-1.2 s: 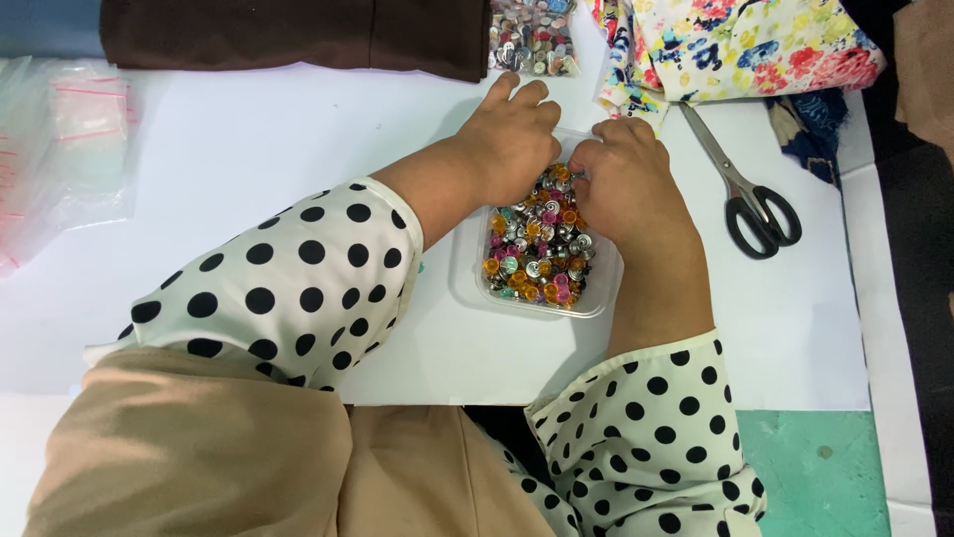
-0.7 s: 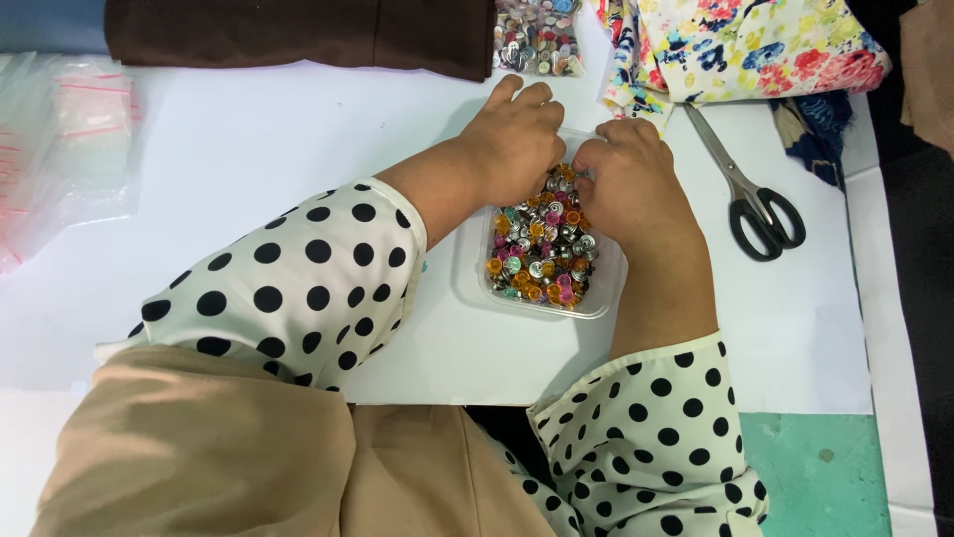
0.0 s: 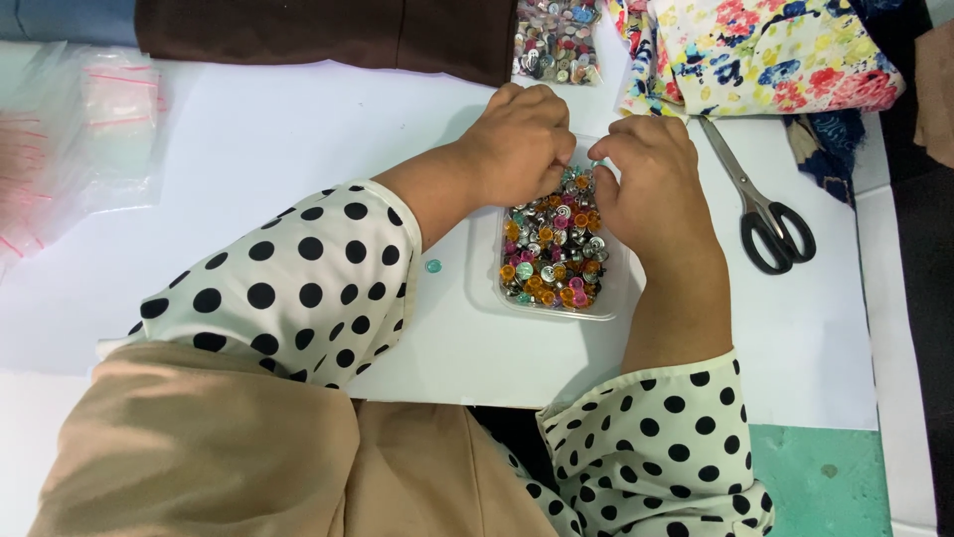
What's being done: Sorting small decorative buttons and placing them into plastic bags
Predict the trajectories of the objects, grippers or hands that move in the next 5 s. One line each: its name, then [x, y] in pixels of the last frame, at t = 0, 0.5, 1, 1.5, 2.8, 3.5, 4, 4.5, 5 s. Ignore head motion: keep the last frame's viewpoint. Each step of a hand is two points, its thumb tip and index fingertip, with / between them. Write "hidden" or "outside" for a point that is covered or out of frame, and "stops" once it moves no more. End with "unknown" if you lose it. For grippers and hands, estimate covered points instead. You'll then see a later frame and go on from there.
small teal button: hidden hidden hidden [535, 163] [335, 230] hidden hidden hidden hidden
left hand: [554, 166]/[556, 166] [572, 162]/[573, 163] [567, 165]/[577, 153] [519, 172]/[540, 158] [313, 253]/[326, 248] [506, 190]/[507, 206] [510, 185]/[518, 201] [507, 185]/[515, 196] [517, 193]/[524, 197]
right hand: [604, 170]/[594, 156] [596, 177]/[594, 168] [595, 165]/[592, 152] [595, 158]/[592, 146] [536, 168]/[526, 156] [595, 165]/[574, 158] [607, 170]/[586, 155] [606, 183]/[581, 160] [606, 175]/[580, 159]

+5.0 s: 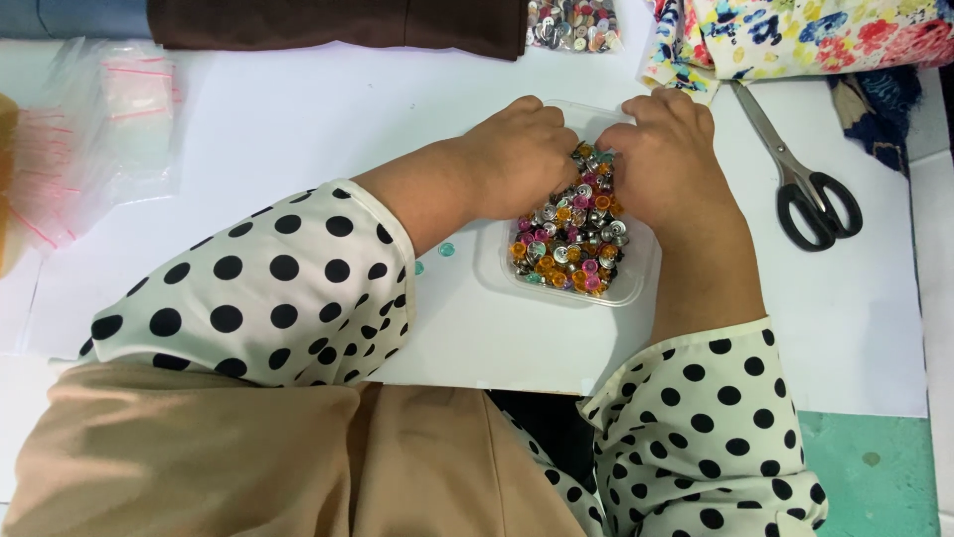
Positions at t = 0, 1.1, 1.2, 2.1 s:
small teal button: hidden [387, 238] [335, 233] [360, 224]
small teal button: [607, 157] [592, 135] [553, 140] [388, 217]
left hand: [533, 185]/[540, 190] [374, 236]/[393, 232] [332, 236]/[348, 231] [346, 233]/[346, 223]
right hand: [627, 163]/[600, 147] [604, 135]/[594, 128] [568, 139]/[554, 135] [397, 209]/[386, 205]

